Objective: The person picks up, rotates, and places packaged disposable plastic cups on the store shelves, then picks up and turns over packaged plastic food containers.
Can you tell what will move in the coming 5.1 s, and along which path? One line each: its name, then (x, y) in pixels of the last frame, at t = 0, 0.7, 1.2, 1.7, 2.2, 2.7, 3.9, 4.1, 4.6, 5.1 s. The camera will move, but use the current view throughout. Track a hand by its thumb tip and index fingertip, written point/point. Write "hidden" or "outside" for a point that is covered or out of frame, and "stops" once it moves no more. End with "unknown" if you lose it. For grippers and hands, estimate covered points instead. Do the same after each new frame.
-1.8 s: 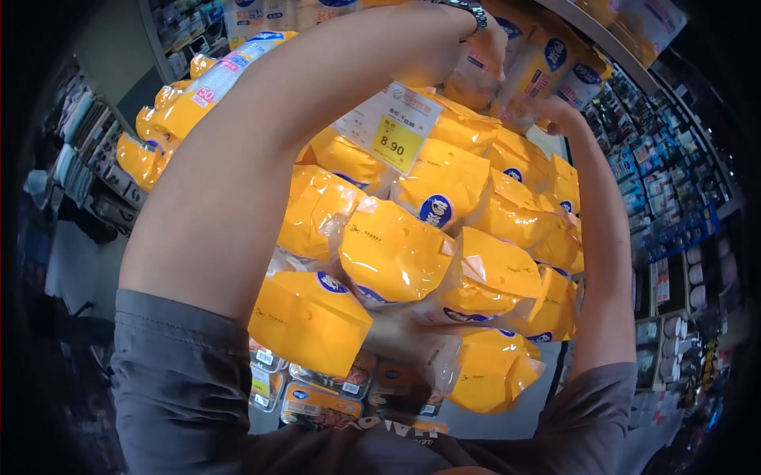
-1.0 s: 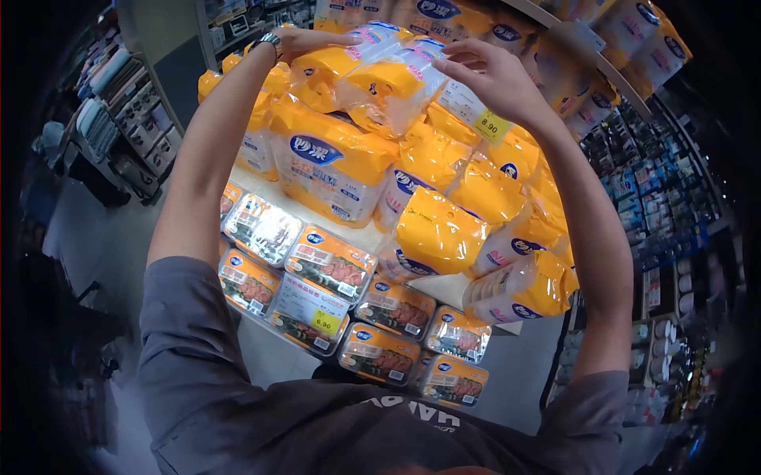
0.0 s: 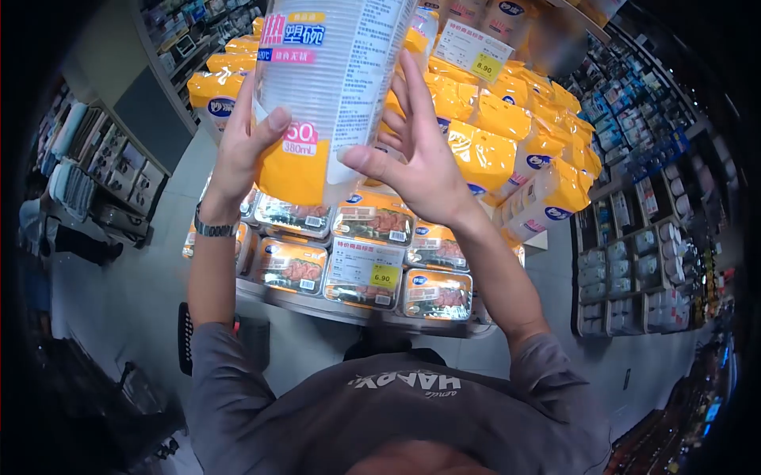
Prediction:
yellow and clear pack of disposable plastic bowls: (323, 89) (386, 395) (401, 444) (386, 441) (397, 447) (411, 450) (379, 443) (378, 442) (381, 436) (385, 431)
left hand: (280, 106)/(282, 64) (344, 386)/(367, 371) (377, 437)/(388, 423) (367, 436)/(369, 417) (379, 445)/(382, 423) (394, 457)/(395, 429) (359, 427)/(352, 401) (358, 422)/(351, 397) (360, 418)/(367, 416) (382, 439)/(373, 403)
right hand: (344, 159)/(407, 64) (402, 413)/(405, 381) (421, 451)/(422, 429) (404, 442)/(399, 423) (406, 455)/(411, 429) (409, 468)/(421, 436) (405, 435)/(392, 425) (403, 433)/(399, 415) (410, 425)/(396, 426) (393, 434)/(406, 411)

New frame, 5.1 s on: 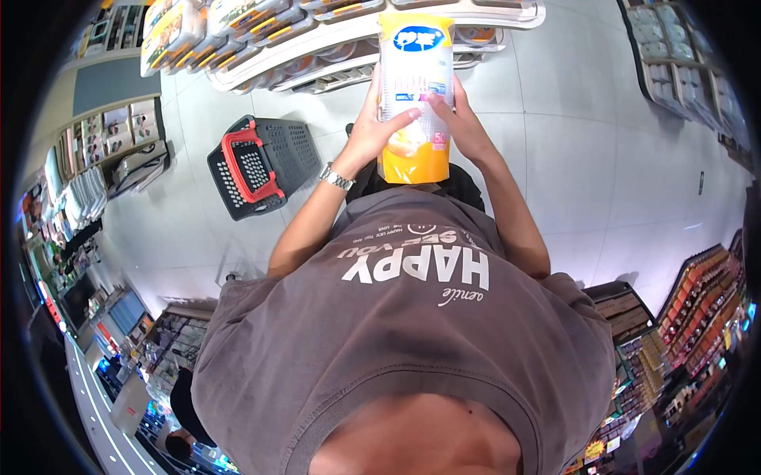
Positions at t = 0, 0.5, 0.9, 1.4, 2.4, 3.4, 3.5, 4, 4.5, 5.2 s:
yellow and clear pack of disposable plastic bowls: (416, 97) (433, 107) (422, 108) (430, 117) (431, 110) (447, 123) (444, 122) (388, 103) (332, 62) (280, 10)
left hand: (417, 113)/(388, 67) (413, 110)/(407, 84) (396, 106)/(406, 93) (397, 109)/(411, 93) (427, 112)/(407, 86) (429, 155)/(435, 129) (428, 159)/(431, 132) (378, 130)/(379, 117) (294, 85)/(286, 81) (238, 64)/(242, 25)
right hand: (428, 96)/(442, 71) (464, 98)/(441, 90) (459, 97)/(442, 80) (460, 105)/(455, 79) (461, 105)/(469, 78) (483, 106)/(463, 87) (474, 103)/(457, 85) (411, 69)/(405, 58) (385, 28)/(356, 40) (295, 15)/outside

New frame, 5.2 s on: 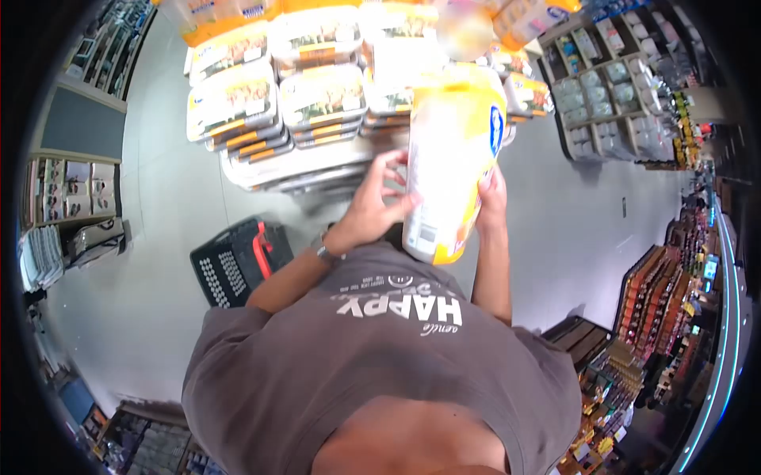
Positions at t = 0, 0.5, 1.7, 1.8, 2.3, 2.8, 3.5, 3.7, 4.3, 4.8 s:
yellow and clear pack of disposable plastic bowls: (453, 163) (536, 83) hidden hidden hidden outside outside stops
left hand: (418, 200)/(402, 154) (480, 158)/(456, 42) unknown
right hand: (479, 180)/(472, 148) (487, 154)/(527, 90) unknown

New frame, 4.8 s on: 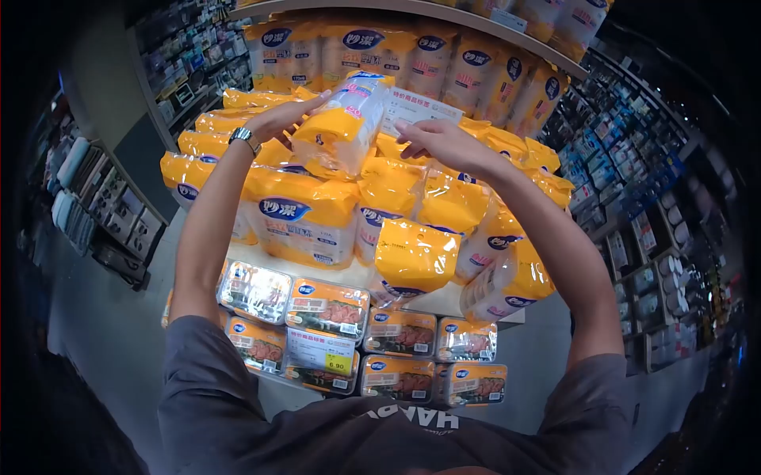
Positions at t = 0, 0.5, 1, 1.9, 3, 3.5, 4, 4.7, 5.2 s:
yellow and clear pack of disposable plastic bowls: (345, 122) (332, 113) (235, 177) (297, 445) outside outside outside outside outside
left hand: (329, 94)/(318, 113) (306, 106)/(316, 116) (173, 228)/(208, 182) (261, 460)/(286, 442) outside outside outside outside/(333, 474) outside
right hand: (399, 125)/(406, 143) (314, 118)/(339, 127) (194, 259)/(251, 180) outside/(320, 459) outside outside outside outside outside

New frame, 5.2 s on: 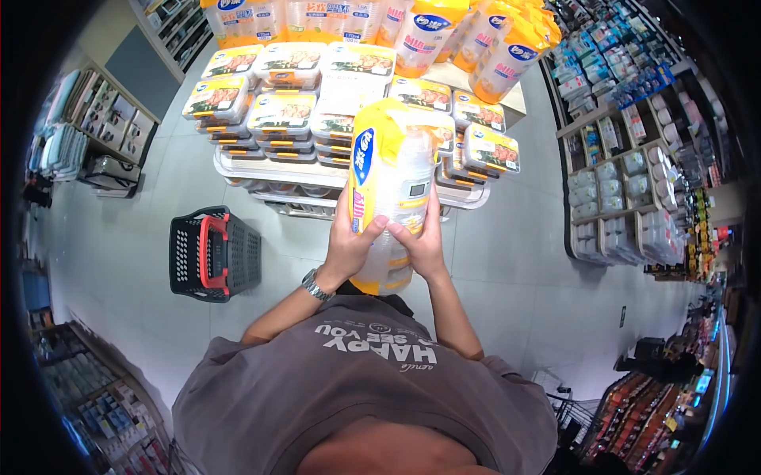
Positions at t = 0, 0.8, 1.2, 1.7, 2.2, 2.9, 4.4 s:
yellow and clear pack of disposable plastic bowls: (390, 197) (394, 209) (384, 200) (359, 194) (356, 60) outside outside
left hand: (382, 215)/(362, 177) (365, 205)/(365, 175) (351, 199)/(354, 175) (311, 183)/(336, 172) (344, 104)/(342, 57) unknown
right hand: (391, 224)/(424, 176) (426, 213)/(409, 196) (381, 221)/(411, 179) (369, 236)/(375, 193) (354, 102)/(397, 38) outside outside

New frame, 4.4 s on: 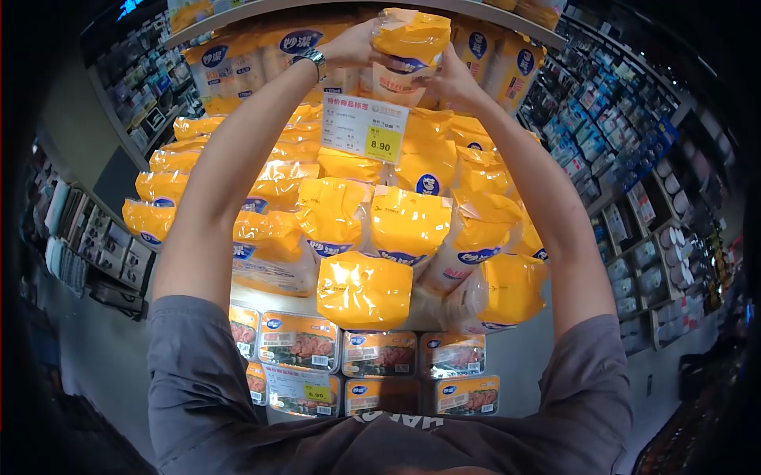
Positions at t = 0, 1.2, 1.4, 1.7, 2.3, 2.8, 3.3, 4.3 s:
yellow and clear pack of disposable plastic bowls: (515, 75) (504, 87) (506, 82) (512, 82) (523, 85) (518, 86) (524, 75) (309, 43)
left hand: (396, 63)/(402, 29) (396, 29)/(378, 5) (422, 29)/(408, 25) (475, 56)/(458, 46) (488, 76)/(484, 60) (480, 84)/(476, 67) (486, 78)/(484, 51) outside
right hand: (417, 78)/(431, 42) (484, 54)/(490, 38) (510, 53)/(522, 37) (513, 61)/(532, 46) (524, 85)/(542, 47) (528, 94)/(533, 50) (531, 89)/(529, 41) (550, 67)/(550, 58)

